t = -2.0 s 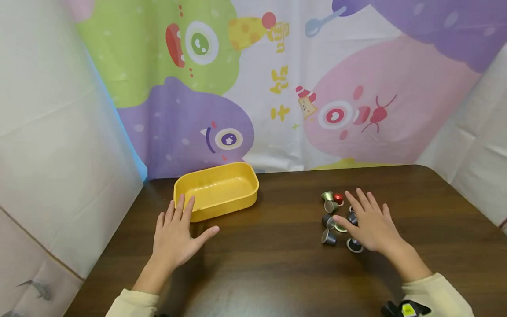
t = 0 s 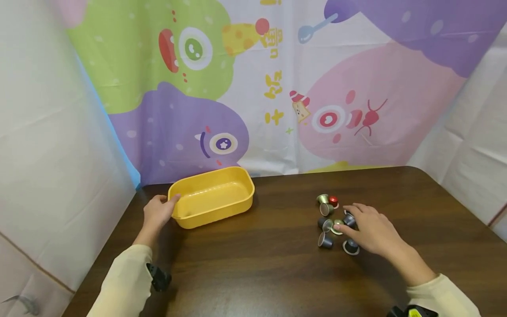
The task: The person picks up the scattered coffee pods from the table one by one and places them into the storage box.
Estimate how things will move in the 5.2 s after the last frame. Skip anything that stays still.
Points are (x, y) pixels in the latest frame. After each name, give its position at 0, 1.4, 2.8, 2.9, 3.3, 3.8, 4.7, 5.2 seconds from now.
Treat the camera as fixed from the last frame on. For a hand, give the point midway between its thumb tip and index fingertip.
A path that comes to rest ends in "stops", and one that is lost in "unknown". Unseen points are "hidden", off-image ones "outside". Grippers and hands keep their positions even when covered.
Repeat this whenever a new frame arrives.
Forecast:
yellow plastic storage box: (212, 197) (212, 197) (215, 199) (215, 200) (219, 204) (224, 208) (233, 215) (241, 220)
left hand: (173, 195) (172, 199) (175, 200) (175, 201) (179, 202) (182, 204) (190, 211) (197, 213)
right hand: (331, 214) (317, 226) (315, 237) (314, 238) (315, 239) stops

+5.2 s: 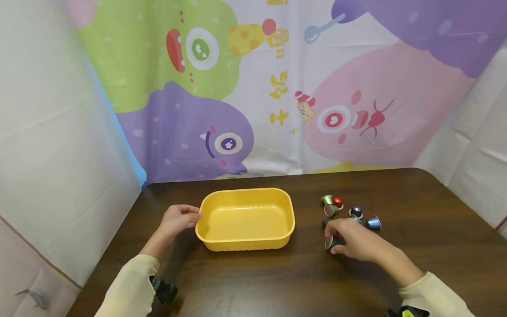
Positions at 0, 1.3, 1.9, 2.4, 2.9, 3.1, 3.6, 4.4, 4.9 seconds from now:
yellow plastic storage box: (246, 219) (255, 222) (260, 224) stops
dark gray coffee pod: (332, 243) (331, 238) (332, 235) (332, 231) (327, 222) (323, 217) (316, 208) (302, 204) (292, 203)
left hand: (202, 212) (210, 215) (214, 215) stops
right hand: (323, 240) (321, 236) (322, 233) (322, 230) (318, 222) (313, 217) (304, 208) (292, 205) (284, 204)

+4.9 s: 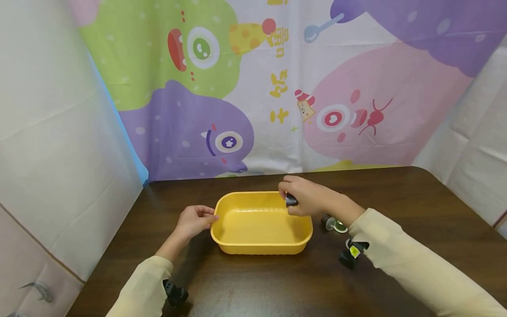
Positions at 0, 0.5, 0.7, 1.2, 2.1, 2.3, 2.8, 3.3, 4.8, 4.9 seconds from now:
dark gray coffee pod: (292, 201) (279, 196) (275, 196) (268, 198) (265, 204) (268, 207) (260, 211) stops
right hand: (283, 201) (272, 198) (268, 197) (262, 198) (262, 204) (264, 206) (266, 207) (266, 204) (311, 212) (313, 214)

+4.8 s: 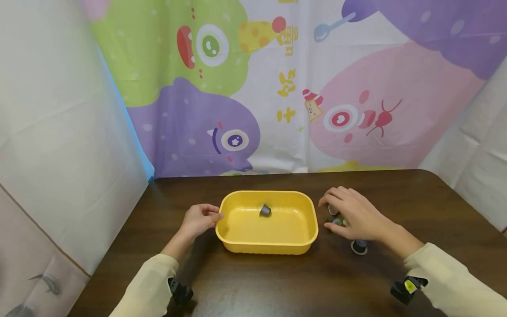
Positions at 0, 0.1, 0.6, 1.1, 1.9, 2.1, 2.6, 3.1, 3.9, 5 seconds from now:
black coffee pod with silver rim: (360, 247) (360, 247) (360, 247) (360, 247) (358, 245) (358, 244) (359, 245) (359, 245) (357, 244) (347, 233)
right hand: (317, 213) (319, 215) (330, 222) (343, 235) (345, 239) (345, 241) (345, 241) (346, 243) (345, 240) (335, 230)

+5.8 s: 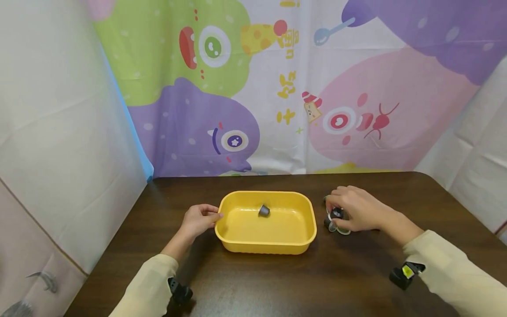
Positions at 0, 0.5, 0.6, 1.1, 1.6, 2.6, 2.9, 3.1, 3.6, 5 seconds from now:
black coffee pod with silver rim: (336, 214) (325, 203) (321, 202) (305, 198) (300, 198) (286, 199) (285, 201) (283, 212) (282, 216) (282, 216)
right hand: (325, 214) (314, 204) (310, 203) (297, 200) (292, 199) (280, 199) (280, 201) (278, 202) (280, 202) (308, 205)

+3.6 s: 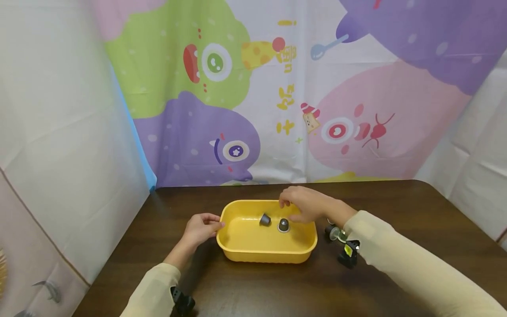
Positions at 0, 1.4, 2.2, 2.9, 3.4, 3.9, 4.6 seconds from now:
right hand: (281, 209) (308, 212) (321, 223) (321, 228) (321, 227) (323, 223) (321, 221)

